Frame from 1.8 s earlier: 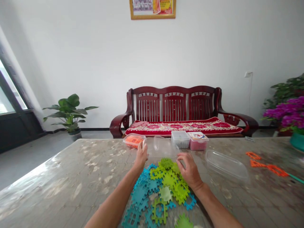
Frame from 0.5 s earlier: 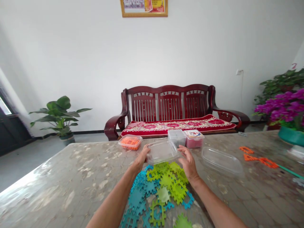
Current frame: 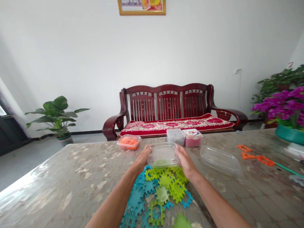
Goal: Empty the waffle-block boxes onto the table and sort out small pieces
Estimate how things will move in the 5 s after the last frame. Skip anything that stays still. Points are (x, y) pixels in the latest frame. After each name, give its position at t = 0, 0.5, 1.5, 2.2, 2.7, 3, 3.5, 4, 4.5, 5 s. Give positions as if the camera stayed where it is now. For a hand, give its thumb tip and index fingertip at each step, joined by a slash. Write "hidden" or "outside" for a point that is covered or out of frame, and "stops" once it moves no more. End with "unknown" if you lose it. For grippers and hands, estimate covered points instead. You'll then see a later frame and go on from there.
clear plastic tub: (163, 156) (164, 158) (163, 158) (208, 145) (215, 152) (223, 153) (238, 156) (247, 160) stops
clear plastic lid: (163, 153) (164, 155) (163, 154) (207, 140) (215, 147) (223, 150) (238, 152) (248, 156) stops
clear lidded plastic tub: (220, 160) (220, 160) (220, 160) (220, 160) (220, 160) (220, 160) (236, 163) (245, 167) stops
pile of green and blue waffle blocks: (157, 191) (157, 191) (157, 191) (157, 191) (157, 191) (157, 191) (157, 191) (156, 196) (151, 186) (158, 185)
left hand: (154, 149)/(155, 146) (154, 147)/(155, 146) (158, 151)/(154, 147) (139, 152)/(139, 151) (131, 163)/(132, 159) (132, 163)/(134, 160) (133, 164)/(135, 161) (152, 187)/(149, 163) (135, 159)/(136, 154) (138, 147)/(138, 147)

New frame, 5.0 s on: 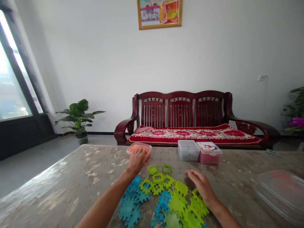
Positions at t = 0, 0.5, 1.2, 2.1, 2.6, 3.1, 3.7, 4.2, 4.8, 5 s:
clear tub for orange blocks: (140, 151) (175, 174) (170, 179) (169, 184) (169, 185) (172, 184) (168, 171) (175, 175) (171, 175) (173, 180)
clear lid of orange-block tub: (140, 147) (177, 167) (170, 171) (170, 175) (170, 175) (179, 164) (188, 154) (188, 151) (190, 152) (192, 153)
orange waffle blocks: (140, 149) (175, 176) (170, 180) (170, 187) (171, 188) (173, 183) (169, 169) (176, 175) (174, 184) (177, 195)
left hand: (147, 156)/(147, 156) (178, 172)/(177, 168) (158, 170)/(154, 154) (169, 179)/(158, 155) (168, 176)/(157, 157) (162, 178)/(158, 161) (154, 163)/(151, 157) unknown
right hand: (188, 172)/(184, 173) (179, 181)/(181, 158) (184, 175)/(183, 174) (182, 180)/(181, 182) (180, 182)/(178, 184) (193, 167)/(189, 168) (198, 165)/(198, 170) (197, 165)/(196, 170) (202, 166)/(200, 167) (204, 164)/(202, 167)

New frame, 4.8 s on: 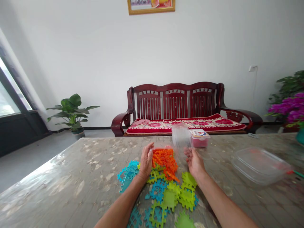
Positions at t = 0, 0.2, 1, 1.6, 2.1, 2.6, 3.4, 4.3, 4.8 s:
clear tub for orange blocks: (164, 157) (166, 160) (155, 147) (159, 159) (166, 161) (167, 161) (162, 156) (248, 150) (259, 154)
clear lid of orange-block tub: (181, 138) (183, 138) (173, 138) (159, 156) (166, 157) (167, 158) (162, 152) (247, 143) (260, 149)
orange waffle blocks: (165, 161) (168, 169) (163, 178) stops
left hand: (153, 149)/(153, 143) (152, 152)/(152, 144) (138, 142)/(141, 139) (151, 147)/(153, 149) (155, 148)/(158, 147) (153, 146)/(158, 150) (149, 145)/(155, 147) (134, 148)/(136, 148) (145, 154)/(146, 154)
right hand: (191, 148)/(190, 150) (193, 147)/(192, 149) (185, 151)/(185, 150) (176, 165)/(171, 164) (182, 148)/(176, 146) (180, 148)/(174, 149) (177, 150)/(176, 141) (259, 156)/(251, 153) (256, 167)/(242, 154)

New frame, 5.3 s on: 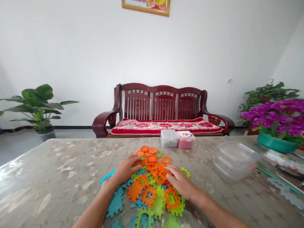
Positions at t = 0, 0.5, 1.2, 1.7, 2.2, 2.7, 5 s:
clear hinged box: (170, 139) (168, 139) (164, 144) (150, 165) (147, 162) (147, 161) (147, 156)
grey waffle blocks: (170, 141) (167, 141) (164, 147) (150, 168) (147, 165) (147, 165) (146, 156)
left hand: (141, 165)/(143, 162) (140, 170)/(141, 164) (141, 171)/(143, 165) (147, 169)/(143, 142) (146, 164)/(142, 144) (145, 160)/(144, 146) (141, 163)/(137, 140)
right hand: (168, 174)/(164, 167) (168, 146)/(164, 128) (161, 150)/(159, 133) (145, 167)/(142, 153) (154, 157)/(146, 151) (153, 153)/(143, 149) (163, 126)/(161, 126)

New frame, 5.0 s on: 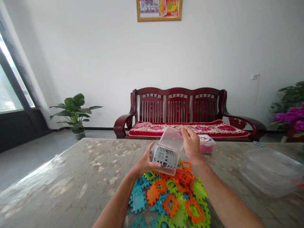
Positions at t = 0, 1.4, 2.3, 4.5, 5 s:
clear plastic tub: (272, 174) (272, 174) (272, 174) (281, 175) outside
clear lidded plastic tub: (268, 182) (268, 182) (268, 182) (280, 184) outside
clear tub for orange blocks: (275, 166) (275, 166) (275, 166) (284, 167) outside
clear lid of orange-block tub: (276, 161) (276, 161) (276, 161) (287, 163) outside
clear hinged box: (166, 158) (163, 152) (164, 151) (206, 159) (206, 159)
grey waffle blocks: (166, 158) (167, 178) stops
left hand: (161, 165)/(155, 142) (161, 170)/(157, 139) (158, 145)/(157, 145) (157, 158)/(157, 155) (157, 158)/(157, 156)
right hand: (181, 129)/(178, 129) (197, 148)/(193, 150) (176, 158)/(178, 138) (225, 158)/(225, 162) (239, 169)/(239, 174)

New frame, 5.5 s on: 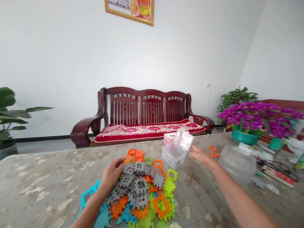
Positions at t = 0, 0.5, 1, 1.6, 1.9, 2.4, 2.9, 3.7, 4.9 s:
clear hinged box: (174, 154) (188, 156) (189, 152) (198, 153) (199, 157) (199, 157) (196, 154) (136, 165) (138, 166)
grey waffle blocks: (135, 181) (135, 181) (135, 181) (139, 185) (138, 184) (133, 185) (124, 193) stops
left hand: (125, 164)/(126, 161) (125, 164)/(126, 161) (129, 163)/(131, 161) (138, 174)/(141, 164) (133, 171)/(137, 162) (124, 168)/(126, 160) (124, 162)/(126, 156) (125, 150)/(135, 150) (135, 170)/(133, 158)
right hand: (190, 154)/(187, 149) (198, 148)/(196, 148) (185, 157)/(182, 149) (194, 158)/(189, 151) (177, 163)/(170, 155) (172, 162)/(166, 156) (196, 158)/(196, 159) (144, 175)/(142, 181) unknown

